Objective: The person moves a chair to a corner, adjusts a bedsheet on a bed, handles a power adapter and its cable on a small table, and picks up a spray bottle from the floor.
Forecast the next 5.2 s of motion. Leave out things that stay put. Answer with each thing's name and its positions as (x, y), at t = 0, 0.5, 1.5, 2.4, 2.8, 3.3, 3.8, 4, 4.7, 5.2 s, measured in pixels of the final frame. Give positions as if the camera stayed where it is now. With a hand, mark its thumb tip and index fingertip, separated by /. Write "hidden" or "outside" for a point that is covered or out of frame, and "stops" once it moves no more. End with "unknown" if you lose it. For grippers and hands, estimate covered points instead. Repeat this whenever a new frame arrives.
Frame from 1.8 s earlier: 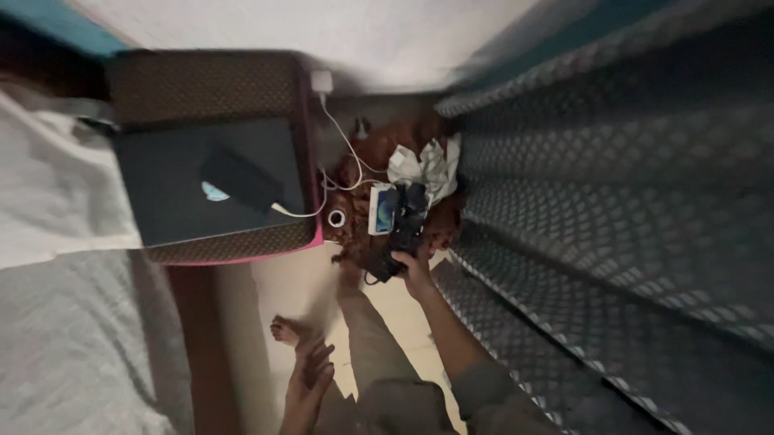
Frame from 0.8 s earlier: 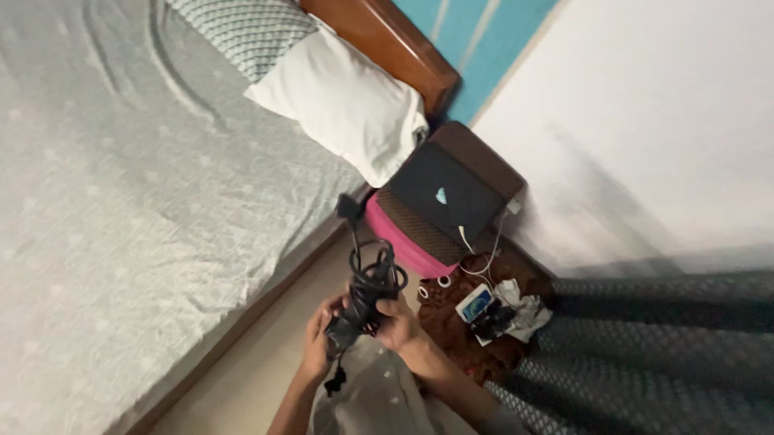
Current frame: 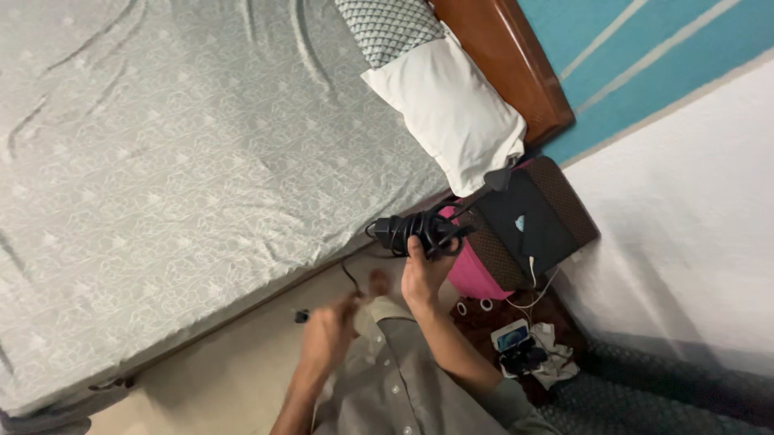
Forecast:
black power adapter with cable: (412, 233) (355, 238) (354, 181) (348, 179) (374, 177) (398, 47) (398, 47) (398, 47) (398, 47) hidden
left hand: (352, 307)/(358, 296) (313, 209)/(317, 197) (351, 118)/(348, 99) (342, 118)/(326, 109) (322, 132)/(304, 128) (332, 126)/(321, 126) (328, 108)/(313, 103) (306, 92)/(281, 80) (188, 286)/(146, 306) (137, 399)/(94, 430)
right hand: (413, 240)/(441, 229) (366, 183)/(339, 187) (351, 115)/(362, 95) (347, 111)/(341, 90) (368, 109)/(373, 105) (404, 11)/(413, 19) (358, 119)/(358, 114) (328, 83)/(323, 72) (191, 221)/(163, 212) (123, 341)/(87, 339)

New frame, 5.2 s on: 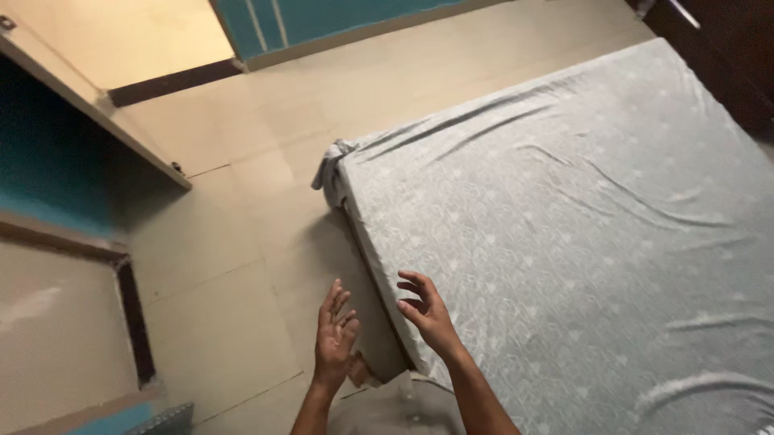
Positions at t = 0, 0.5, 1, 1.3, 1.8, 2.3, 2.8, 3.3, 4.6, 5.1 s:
left hand: (354, 319)/(335, 285) (293, 253)/(276, 234) (260, 143)/(243, 134) (237, 122)/(220, 113) (194, 23)/(187, 17) outside outside outside outside outside
right hand: (398, 301)/(402, 273) (339, 222)/(337, 202) (322, 122)/(318, 108) (297, 102)/(294, 91) (263, 15)/(263, 4) outside outside outside outside outside

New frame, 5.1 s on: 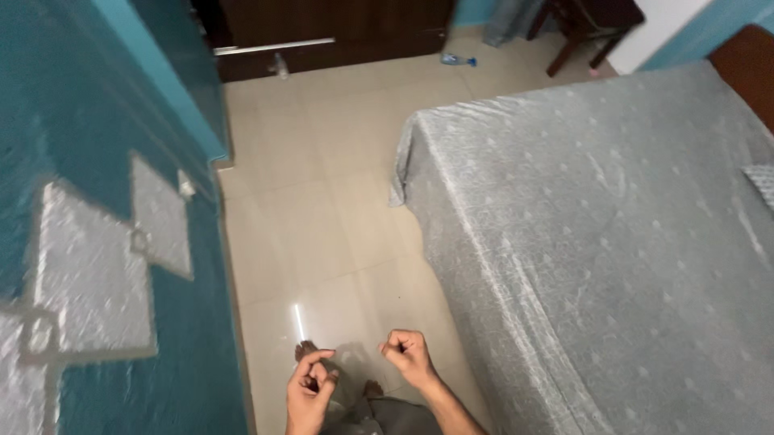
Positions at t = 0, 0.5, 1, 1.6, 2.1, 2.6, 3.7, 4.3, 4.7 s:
left hand: (335, 374)/(332, 354) (316, 246)/(318, 234) (294, 217)/(301, 206) (318, 123)/(321, 112) (348, 65)/(348, 58) outside outside outside outside
right hand: (383, 347)/(402, 356) (363, 242)/(372, 243) (330, 194)/(331, 190) (351, 89)/(353, 86) (385, 61)/(386, 58) (396, 1)/(394, 7) outside outside outside

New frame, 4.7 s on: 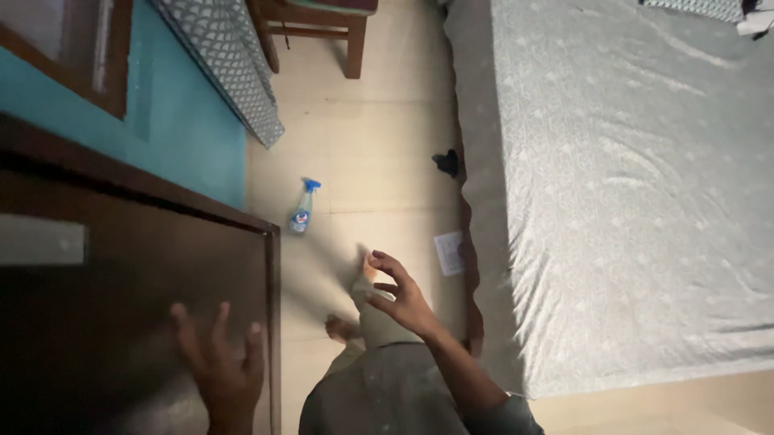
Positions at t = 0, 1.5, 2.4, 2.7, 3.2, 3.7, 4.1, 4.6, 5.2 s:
clear spray bottle with blue nozzle: (304, 208) (309, 209) (335, 208) (355, 199) (348, 177) (389, 100) (413, 13) outside outside
left hand: (254, 331)/(222, 310) (317, 223)/(298, 207) (331, 194)/(330, 201) (360, 229)/(335, 182) (353, 205)/(320, 156) (372, 116)/(359, 82) (374, 49)/(361, 24) outside outside
right hand: (368, 299)/(371, 265) (351, 186)/(355, 179) (367, 184)/(372, 169) (358, 198)/(381, 167) (335, 181)/(344, 157) (385, 81)/(388, 53) outside outside outside

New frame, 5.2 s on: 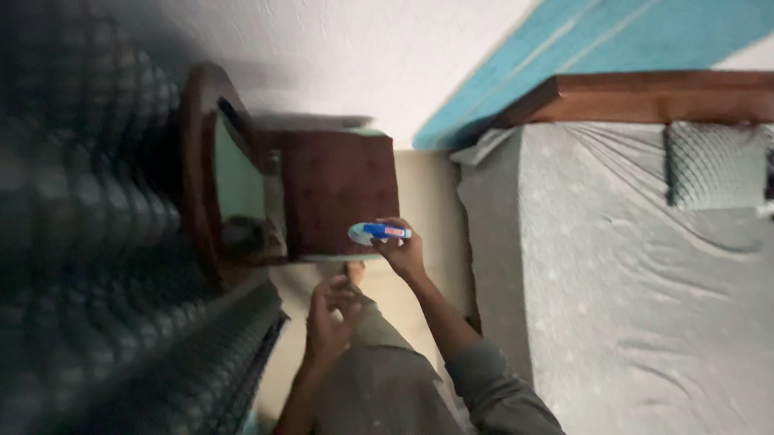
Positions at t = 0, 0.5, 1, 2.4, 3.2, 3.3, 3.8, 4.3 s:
clear spray bottle with blue nozzle: (373, 232) (349, 189) (344, 190) (348, 188) (348, 188) (348, 188) hidden hidden
left hand: (361, 307)/(341, 279) (343, 249)/(325, 229) (339, 243)/(319, 223) (418, 269)/(419, 227) (524, 348)/(538, 308) (545, 359)/(559, 315) (617, 411)/(644, 377) (654, 369)/(675, 383)
right hand: (374, 239)/(384, 220) (356, 193)/(355, 179) (349, 190)/(352, 179) (443, 262)/(470, 242) (564, 422)/(566, 404) outside/(584, 423) outside outside

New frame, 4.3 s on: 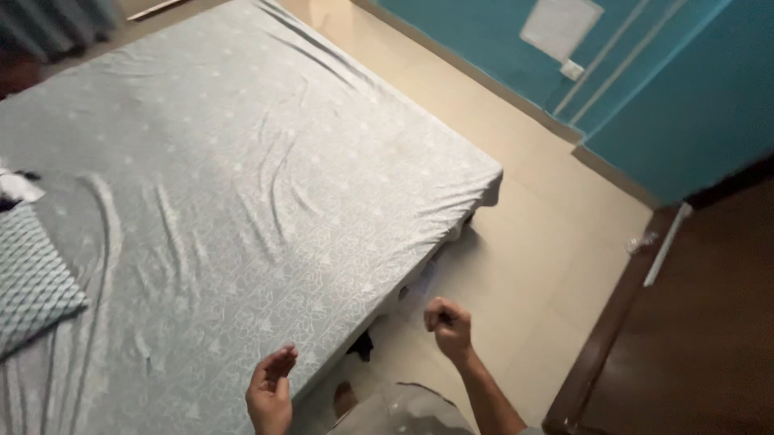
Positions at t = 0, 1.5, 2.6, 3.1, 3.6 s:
left hand: (284, 370)/(282, 347) (568, 254)/(569, 233) (611, 150)/(615, 130) (663, 103)/(652, 89) (692, 99)/(686, 82)
right hand: (438, 321)/(435, 322) (635, 298)/(636, 294) (680, 136)/(676, 135) (742, 99)/(739, 100) (766, 102)/(762, 107)

